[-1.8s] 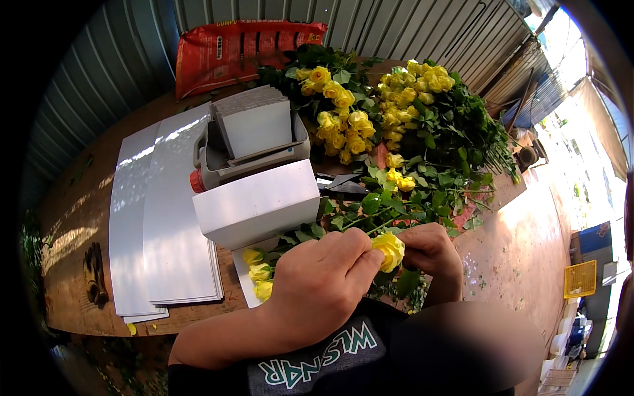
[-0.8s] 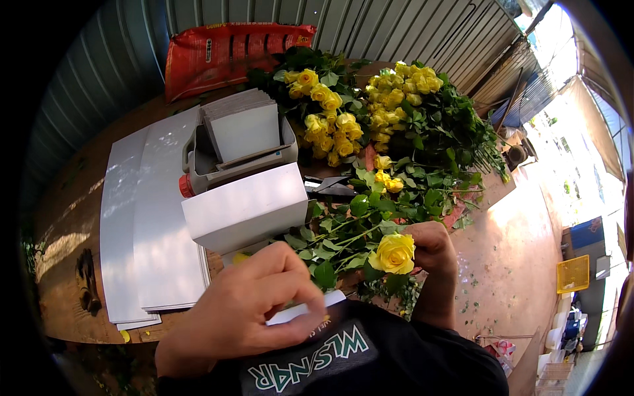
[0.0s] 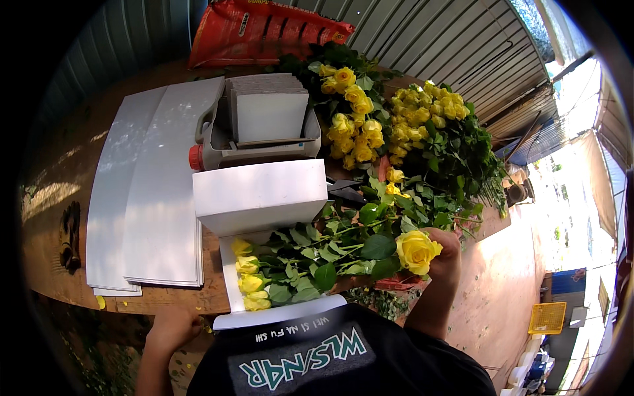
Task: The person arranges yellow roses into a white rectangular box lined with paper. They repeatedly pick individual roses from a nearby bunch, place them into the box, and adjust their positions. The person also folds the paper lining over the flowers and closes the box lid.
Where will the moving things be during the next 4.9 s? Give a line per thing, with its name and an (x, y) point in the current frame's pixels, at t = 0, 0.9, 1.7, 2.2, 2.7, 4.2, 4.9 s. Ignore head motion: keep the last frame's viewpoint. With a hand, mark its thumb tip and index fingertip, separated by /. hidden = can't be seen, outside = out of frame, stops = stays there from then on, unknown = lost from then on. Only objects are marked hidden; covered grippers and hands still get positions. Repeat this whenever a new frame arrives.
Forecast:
yellow rose: (417, 251) (279, 236) (258, 232) (254, 235) (252, 236) (251, 240) (246, 240)
left hand: (194, 326)/(193, 326) (265, 289)/(267, 265) (276, 281)/(268, 258) (223, 255)/(223, 247) (244, 251)/(244, 243) (262, 274)/(258, 254) (259, 290)/(263, 260)
right hand: (409, 249)/(409, 240) (303, 236)/(299, 228) (279, 231)/(276, 228) (273, 249)/(269, 231) (270, 254)/(266, 234) (276, 289)/(280, 281) (282, 306)/(286, 296)

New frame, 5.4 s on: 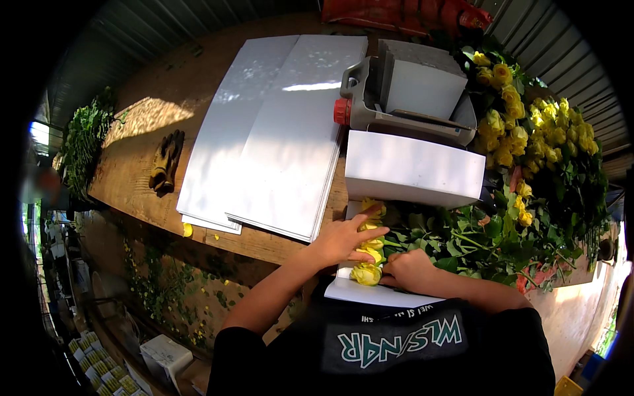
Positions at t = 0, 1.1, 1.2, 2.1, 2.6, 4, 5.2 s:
white paper sheet: (292, 137) (316, 103) (322, 105) (488, 127) (430, 107) (412, 142) (417, 146)
pair of yellow roses: (522, 211) (522, 211) (522, 211) (522, 211) (522, 211) (561, 205) (368, 262)
left hand: (369, 260)/(379, 231) (127, 119)/(196, 66) (117, 105)/(196, 52) (402, 263)/(408, 219) (383, 275)/(396, 236) (382, 274)/(396, 241) (379, 253)/(406, 230)
right hand: (383, 284)/(393, 275) (443, 244)/(441, 235) (446, 244)/(445, 240) (423, 280)/(447, 289) (414, 283)/(424, 278) (554, 211)/(557, 204) (410, 245)/(400, 223)

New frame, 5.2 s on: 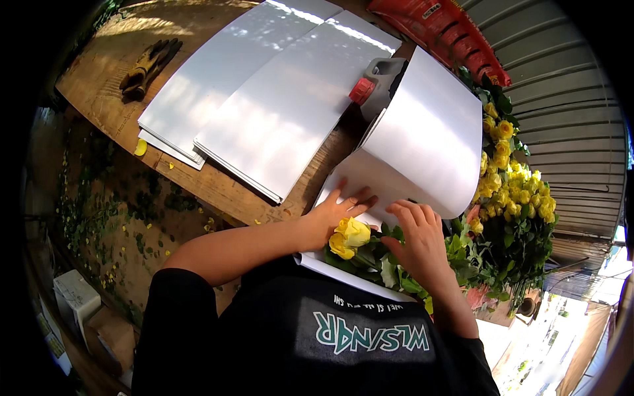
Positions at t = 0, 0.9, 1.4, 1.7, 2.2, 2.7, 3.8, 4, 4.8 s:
pair of yellow roses: (349, 238) (358, 236) (349, 207) (348, 209) (345, 217) (350, 211) (342, 247) (332, 247) (328, 249)
left hand: (340, 236)/(376, 221) (358, 256)/(375, 221) (356, 258)/(377, 213) (355, 257)/(377, 209) (357, 256)/(373, 225) (356, 258)/(377, 221) (342, 228)/(365, 227) (346, 222)/(354, 227) (340, 245)/(344, 233)
right hand: (387, 235)/(389, 211) (388, 267)/(398, 267) (375, 218)/(377, 211) (363, 234)/(373, 207) (523, 243)/(526, 238) (374, 215)/(375, 205) (359, 266)/(361, 255) (350, 264)/(353, 253) (346, 265)/(351, 256)

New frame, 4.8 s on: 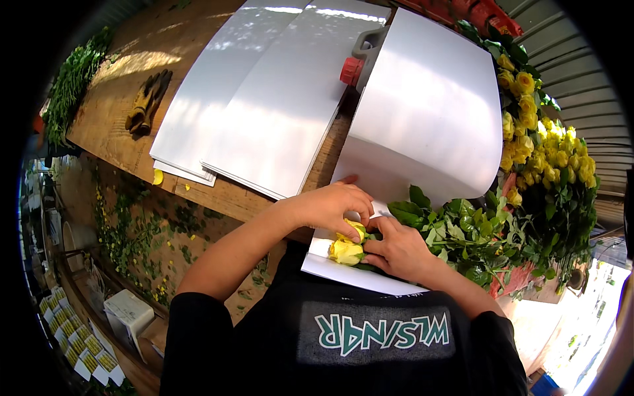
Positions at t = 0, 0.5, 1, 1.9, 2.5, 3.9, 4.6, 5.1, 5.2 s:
pair of yellow roses: (348, 245) (342, 244) (332, 243) (332, 243) (336, 241) (321, 232) hidden hidden hidden
pair of yellow roses: (514, 198) (514, 198) (518, 204) (578, 255) (579, 278) (500, 202) stops
left hand: (356, 241)/(360, 228) (350, 263)/(359, 225) (347, 262)/(355, 227) (346, 261)/(359, 220) (344, 257)/(351, 226) (336, 254)/(326, 232) (328, 252)/(319, 233) (328, 251)/(324, 229) (329, 251)/(326, 228)
right hand: (365, 261)/(371, 250) (358, 261)/(366, 254) (509, 224)/(509, 224) (566, 243)/(574, 237) (564, 258)/(578, 247) (582, 195)/(593, 190) (537, 215)/(546, 215) (568, 223)/(577, 230) (566, 216)/(576, 218)

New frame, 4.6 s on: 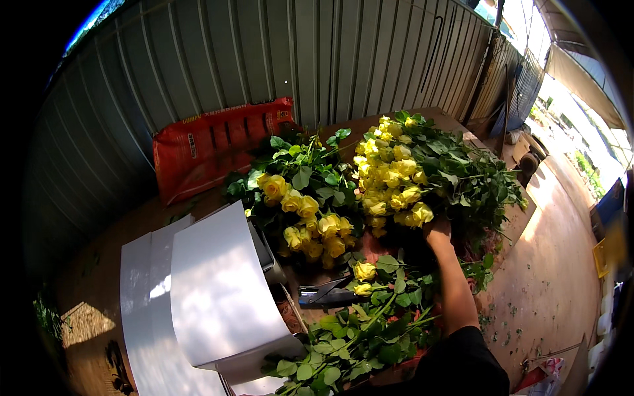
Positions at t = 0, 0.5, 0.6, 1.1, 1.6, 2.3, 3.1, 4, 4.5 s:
yellow rose: hidden (418, 197) (418, 197) (413, 204) (481, 181) (532, 281) (472, 230) (492, 318) (463, 282)
left hand: outside outside outside outside outside/(265, 395) stops
right hand: (424, 222)/(432, 209) (444, 199)/(455, 192) (436, 197)/(443, 186) (429, 208)/(418, 190) (475, 186)/(474, 172) (508, 249)/(516, 225) (481, 232)/(481, 219) (497, 268)/(490, 275) (470, 259)/(475, 253)

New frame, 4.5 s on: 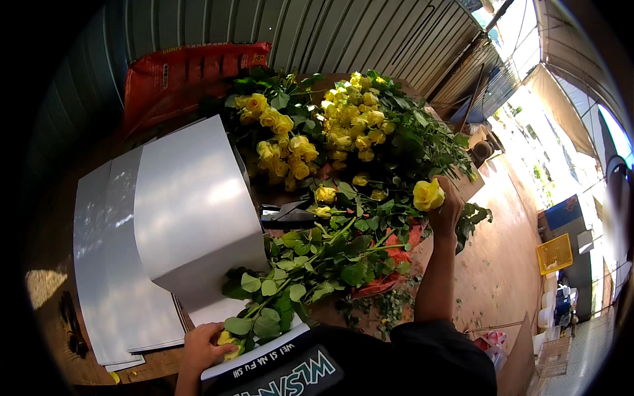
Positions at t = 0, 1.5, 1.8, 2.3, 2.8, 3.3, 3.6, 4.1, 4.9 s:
pair of yellow roses: (324, 200) (324, 200) (324, 200) (324, 200) (324, 200) (371, 171) (428, 184) (441, 201) (487, 187)
yellow rose: (428, 195) (421, 242) (233, 306) (231, 316) (219, 318) stops
yellow rose: hidden (407, 193) (218, 293) (285, 224) (345, 167) hidden hidden hidden hidden
right hand: (430, 187)/(435, 181) (420, 210)/(424, 186) (255, 293)/(247, 288) (252, 306)/(246, 302) (352, 183)/(355, 178) (374, 183)/(371, 177) (417, 191)/(416, 178) (437, 201)/(431, 188) (476, 173)/(472, 160)

